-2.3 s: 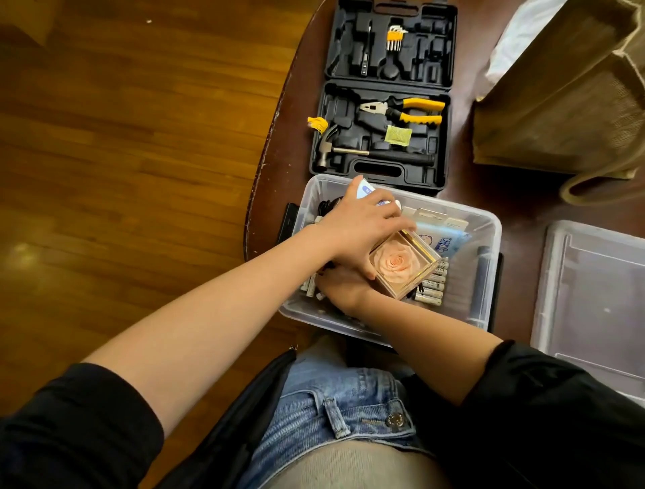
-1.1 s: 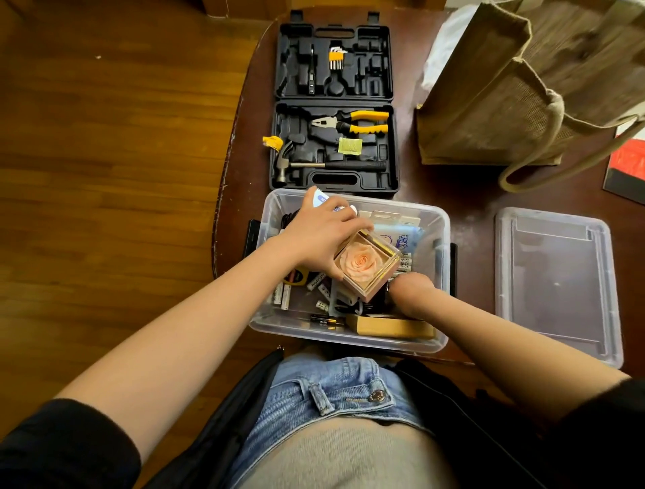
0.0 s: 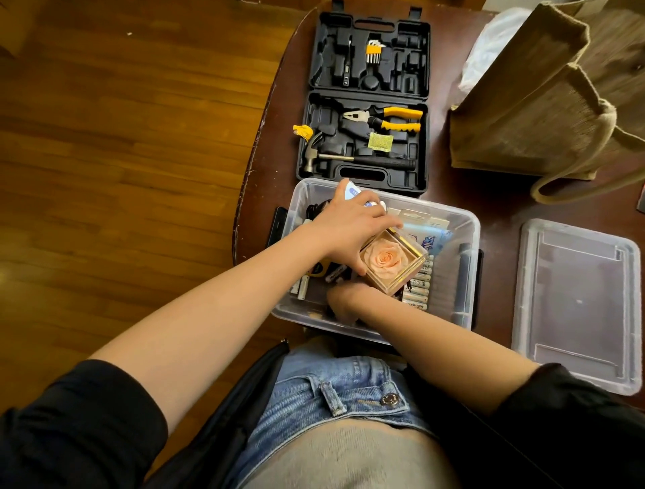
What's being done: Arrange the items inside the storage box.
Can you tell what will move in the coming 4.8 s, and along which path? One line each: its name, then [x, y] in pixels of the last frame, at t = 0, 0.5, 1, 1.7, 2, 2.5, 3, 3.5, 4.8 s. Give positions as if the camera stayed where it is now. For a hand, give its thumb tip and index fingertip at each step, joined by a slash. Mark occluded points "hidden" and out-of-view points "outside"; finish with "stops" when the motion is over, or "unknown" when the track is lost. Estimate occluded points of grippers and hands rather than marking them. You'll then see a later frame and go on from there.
pink box with rose under clear lid: [391, 260] [389, 259] [386, 263] [387, 263] [386, 263] [387, 260] [390, 270] [393, 281] [393, 281]
wooden picture frame: [409, 327] [409, 327] [409, 327] [409, 327] [409, 327] [407, 308] [404, 267] [395, 231] [399, 228]
light blue printed carton: [354, 192] [353, 191] [354, 193] [354, 194] [353, 194] [353, 193] [340, 190] [322, 218] [318, 212]
black and gold battery: hidden [320, 304] [422, 301] hidden hidden hidden [416, 312] stops
left hand: [372, 270]/[402, 218] [372, 271]/[401, 220] [373, 272]/[402, 218] [372, 272]/[401, 221] [373, 272]/[401, 221] [375, 271]/[399, 217] [358, 243]/[390, 206] [398, 283]/[417, 219] [381, 259]/[403, 221]
right hand: [341, 312]/[338, 300] [323, 309]/[331, 302] [427, 303]/[438, 304] [419, 293]/[411, 288] [420, 309]/[416, 315] [416, 312]/[406, 300] [418, 242]/[417, 247] [416, 214]/[409, 229] [335, 276]/[335, 255]

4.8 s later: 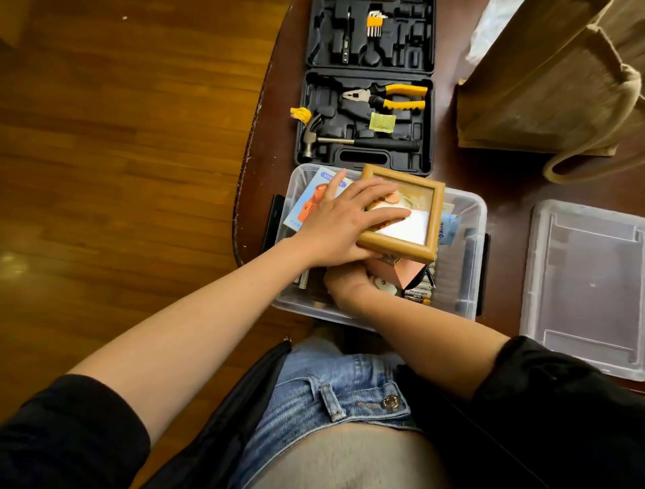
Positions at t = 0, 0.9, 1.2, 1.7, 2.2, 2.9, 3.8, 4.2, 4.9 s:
right hand: [336, 264]/[336, 243] [392, 298]/[389, 291] [427, 304]/[422, 304] [424, 299]/[420, 302] [425, 301]/[406, 297] [425, 308]/[415, 308] [330, 261]/[327, 245] [406, 305]/[407, 302] [424, 305]/[421, 306]

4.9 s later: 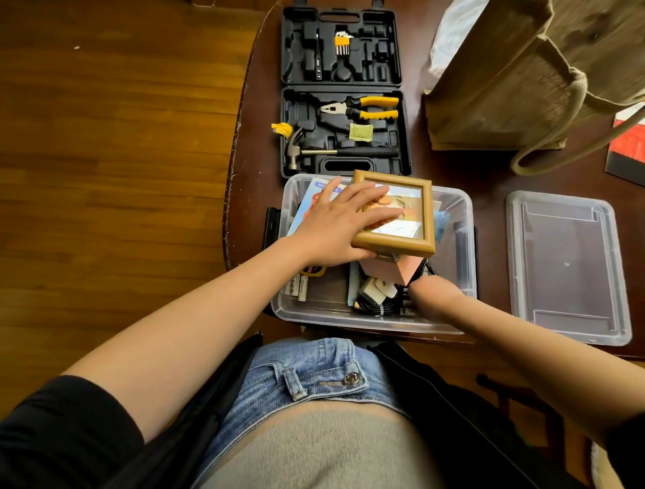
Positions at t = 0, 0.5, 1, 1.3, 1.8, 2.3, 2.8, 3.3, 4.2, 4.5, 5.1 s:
wooden picture frame: [393, 213] [395, 213] [397, 213] [398, 212] [400, 201] [396, 207] stops
light blue wipes packet: [440, 225] [440, 225] [440, 225] [440, 225] [440, 225] [440, 225] hidden hidden hidden hidden [456, 271]
white battery: hidden hidden [443, 251] [441, 250] [439, 250] [430, 249] [429, 251] [428, 252] hidden hidden hidden
left hand: [376, 250]/[399, 205] [388, 250]/[400, 206] [404, 238]/[404, 197] [402, 235]/[401, 191] [389, 207]/[388, 177] [364, 197]/[384, 174] [363, 197]/[383, 174] [364, 198]/[385, 174] [363, 203]/[385, 176] stops
right hand: [425, 300]/[421, 302] [422, 310]/[418, 294] [431, 260]/[443, 274] [423, 242]/[422, 256] [438, 246]/[421, 258] [425, 249]/[421, 245] [420, 243]/[426, 223] [430, 253]/[427, 235] [423, 258]/[442, 219] [417, 242]/[430, 218] [469, 275]/[466, 271]

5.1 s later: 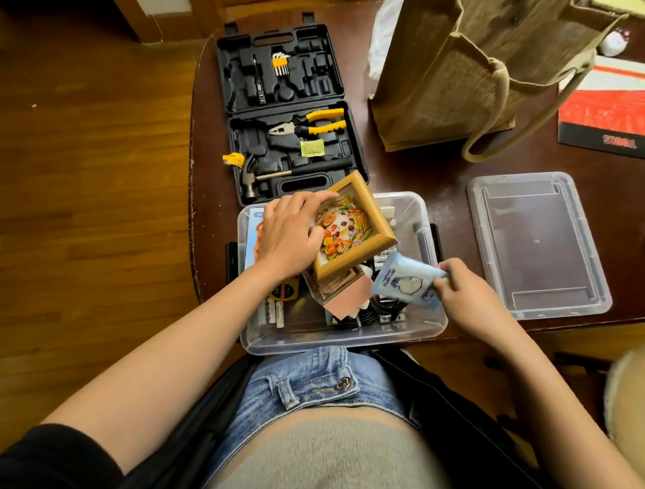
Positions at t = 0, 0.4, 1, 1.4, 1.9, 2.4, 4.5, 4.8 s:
light blue wipes packet: [408, 280] [326, 325] [301, 314] stops
coiled black cable: [388, 305] [388, 305] [393, 296] [366, 315] [295, 328] stops
left hand: [315, 225]/[332, 193] [315, 225]/[333, 194] [315, 225]/[333, 194] [314, 226]/[333, 195] [310, 226]/[332, 178] [311, 228]/[334, 182] stops
right hand: [431, 276]/[429, 273] [342, 313]/[339, 319] [402, 272]/[400, 271] [370, 313]/[375, 301] [394, 285]/[383, 268] [388, 255]/[381, 249] [275, 303]/[280, 302] [267, 311]/[270, 305]

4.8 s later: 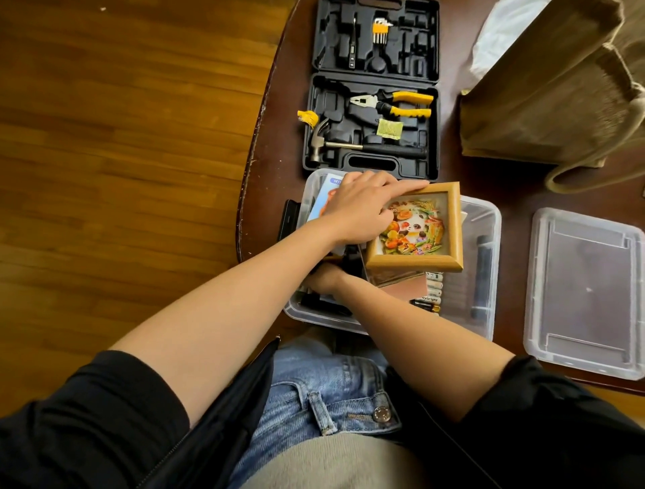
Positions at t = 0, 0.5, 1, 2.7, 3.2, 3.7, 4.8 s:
wooden picture frame: [414, 227] [415, 226] [416, 227] [393, 236] stops
light blue printed carton: [326, 197] [332, 196] [334, 196] [359, 208] [363, 209] [360, 204] [361, 238]
bunch of white batteries: hidden hidden hidden [435, 278] [431, 258] [426, 262] hidden
left hand: [385, 203]/[421, 174] [385, 204]/[421, 174] [387, 205]/[421, 176] [376, 208]/[406, 186] [375, 207]/[403, 188] [375, 206]/[403, 188] [361, 196]/[382, 176]
right hand: [302, 278]/[304, 274] [305, 275]/[306, 281] [308, 271]/[309, 270] [446, 259]/[434, 259] [431, 260]/[422, 251] [436, 263]/[427, 258] [413, 237]/[415, 237]

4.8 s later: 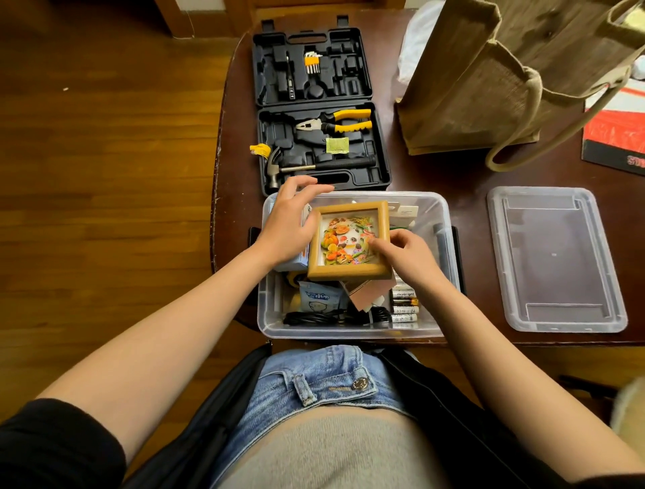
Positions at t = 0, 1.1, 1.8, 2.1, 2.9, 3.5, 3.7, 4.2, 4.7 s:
pink box with rose under clear lid: [367, 290] [367, 290] [354, 292] [335, 295] [334, 229] [336, 223] [335, 221] stops
wooden picture frame: [349, 240] [408, 250] [379, 252] [377, 261] [409, 260] [363, 289] [369, 270] stops
light blue printed carton: [293, 247] [304, 228] [287, 251] stops
yellow tape measure: hidden [294, 282] [294, 282] [294, 282] [294, 282] [294, 282] [294, 282] [294, 282] [287, 299]
left hand: [313, 211]/[329, 189] [320, 255]/[312, 192] [364, 301]/[347, 243] [356, 298]/[350, 235] [343, 226]/[333, 191] [344, 219]/[335, 189] stops
right hand: [368, 238]/[372, 238] [433, 237]/[420, 237] [399, 251]/[385, 254] [396, 259]/[379, 258] [430, 244]/[420, 250] [387, 271]/[395, 267] [322, 294]/[314, 284] [309, 292]/[327, 308] [301, 287]/[299, 290]

